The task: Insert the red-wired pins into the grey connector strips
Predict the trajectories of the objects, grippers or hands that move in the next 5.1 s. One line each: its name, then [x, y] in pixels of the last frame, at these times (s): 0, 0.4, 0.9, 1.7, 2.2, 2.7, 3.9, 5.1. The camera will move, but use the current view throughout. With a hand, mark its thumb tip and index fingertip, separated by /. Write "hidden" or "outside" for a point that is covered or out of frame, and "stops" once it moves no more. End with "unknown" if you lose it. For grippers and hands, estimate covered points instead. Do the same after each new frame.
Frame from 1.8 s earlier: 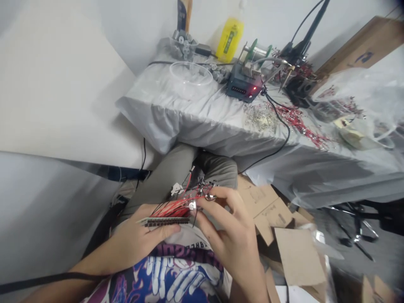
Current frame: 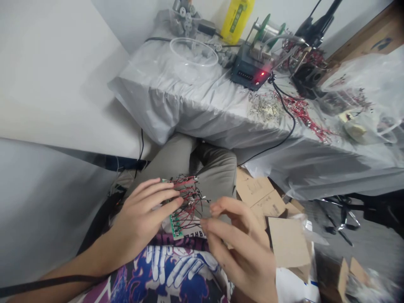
connector board strip with red and black wires: [178, 214] [176, 213] [170, 214] [176, 218] [183, 214] [185, 218] [197, 187] [187, 205]
left hand: [166, 205]/[182, 202] [162, 200]/[181, 199] [165, 199]/[177, 197] [166, 204]/[181, 202] [172, 210]/[183, 202] [169, 212]/[186, 211] [187, 183]/[195, 179] [178, 198]/[178, 209]
right hand: [211, 228]/[202, 223] [214, 250]/[203, 248] [213, 258]/[197, 257] [209, 225]/[200, 214] [209, 221]/[205, 209] [195, 226]/[188, 225] [203, 195]/[202, 186] [194, 209]/[189, 206]

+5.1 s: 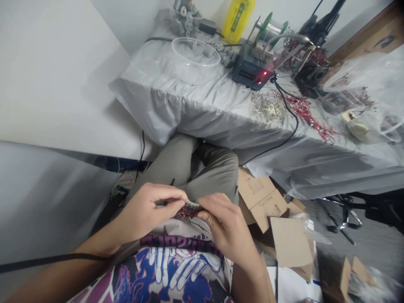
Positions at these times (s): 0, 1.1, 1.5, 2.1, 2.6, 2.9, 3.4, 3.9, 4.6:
connector board strip with red and black wires: [191, 208] [202, 201] [210, 205] [214, 202] [210, 204] [214, 214] [211, 206] [198, 202] [191, 201]
small wired connector board pieces: hidden [181, 189] [170, 180] [160, 171] [162, 173] [157, 170] [154, 166] [184, 191] [177, 189]
left hand: [182, 201]/[182, 212] [179, 186]/[180, 189] [168, 176]/[169, 178] [161, 167]/[158, 169] [163, 169]/[160, 170] [160, 168]/[157, 170] [156, 165]/[152, 167] [186, 198]/[185, 187] [183, 201]/[181, 184]
right hand: [199, 212]/[193, 209] [205, 204]/[201, 202] [211, 207]/[207, 206] [216, 205]/[211, 199] [211, 208]/[206, 204] [213, 220]/[207, 214] [212, 210]/[207, 202] [189, 210]/[192, 200] [187, 205]/[186, 204]

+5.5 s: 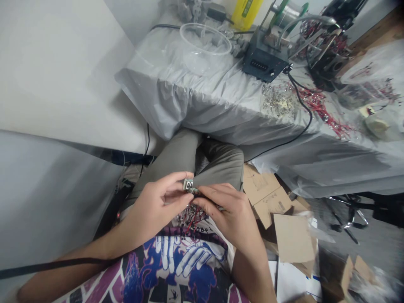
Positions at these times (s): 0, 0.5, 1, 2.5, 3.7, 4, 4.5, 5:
connector board strip with red and black wires: [196, 194] [194, 195] [194, 196] [193, 199] [195, 185] [195, 185] [193, 186] [192, 182]
small wired connector board pieces: [187, 184] [185, 186] [187, 186] [185, 190] [184, 184] [183, 183] [181, 183] [179, 179]
left hand: [193, 193]/[194, 178] [190, 195]/[192, 178] [192, 196]/[193, 178] [189, 199]/[193, 184] [188, 188]/[190, 176] [187, 188]/[190, 176] [187, 188]/[189, 174] [185, 184]/[181, 172]
right hand: [195, 200]/[191, 194] [191, 201]/[188, 195] [191, 204]/[189, 192] [193, 205]/[185, 195] [197, 190]/[192, 187] [195, 190]/[191, 189] [192, 189]/[189, 189] [192, 187]/[189, 184]

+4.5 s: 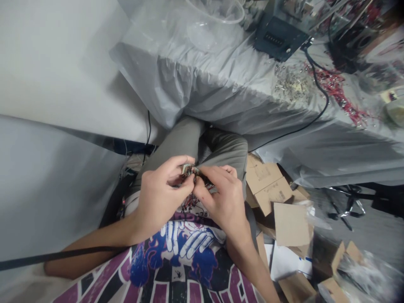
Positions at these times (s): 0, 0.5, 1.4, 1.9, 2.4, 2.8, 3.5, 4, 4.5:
connector board strip with red and black wires: [198, 173] [197, 170] [195, 178] [194, 177] [193, 178] [196, 176] [210, 181] [205, 178] [204, 180]
left hand: [192, 176]/[194, 162] [190, 171]/[186, 159] [185, 178]/[186, 169] [182, 176]/[189, 165] [184, 175]/[190, 164] [188, 174]/[193, 162] [191, 167]/[194, 153] [203, 178]/[200, 163] [194, 178]/[200, 159]
right hand: [197, 177]/[193, 177] [197, 174]/[194, 172] [197, 182]/[193, 183] [196, 181]/[190, 180] [197, 178]/[190, 181] [195, 180]/[191, 181] [206, 185]/[201, 168] [200, 182]/[197, 174] [201, 183]/[196, 179]

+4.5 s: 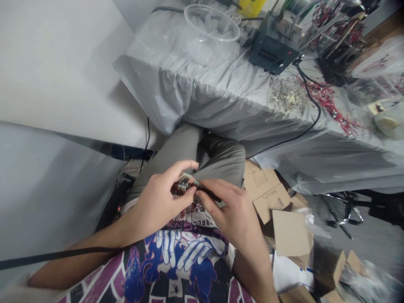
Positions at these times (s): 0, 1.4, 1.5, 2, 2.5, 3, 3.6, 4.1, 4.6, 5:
left hand: [192, 186]/[198, 167] [192, 187]/[197, 180] [191, 187]/[196, 179] [189, 184]/[195, 177] [187, 181]/[190, 172] [189, 182]/[188, 175] [188, 181]/[189, 176] [194, 184]/[195, 177] [194, 188]/[194, 182] [190, 186]/[192, 181]
right hand: [199, 192]/[194, 188] [202, 193]/[194, 182] [202, 192]/[195, 184] [200, 191]/[194, 195] [196, 188]/[191, 185] [198, 185]/[194, 183] [197, 185]/[191, 182] [200, 188]/[202, 178] [200, 195]/[196, 175] [198, 191]/[198, 176]

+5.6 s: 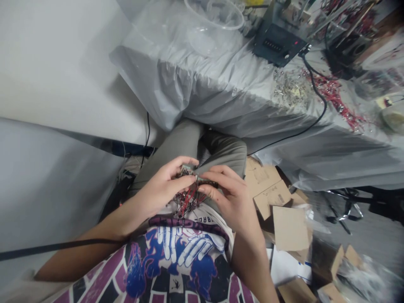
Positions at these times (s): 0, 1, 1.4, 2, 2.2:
small wired connector board pieces: [186, 173] [180, 181] stops
left hand: [197, 176]/[198, 165] [193, 183]/[193, 168] [194, 189]/[193, 176] [196, 191]/[195, 177] [200, 191]/[195, 173]
right hand: [198, 188]/[199, 178] [201, 189]/[197, 186] [200, 195]/[195, 193] [201, 198]/[198, 191] [200, 194]/[198, 183]

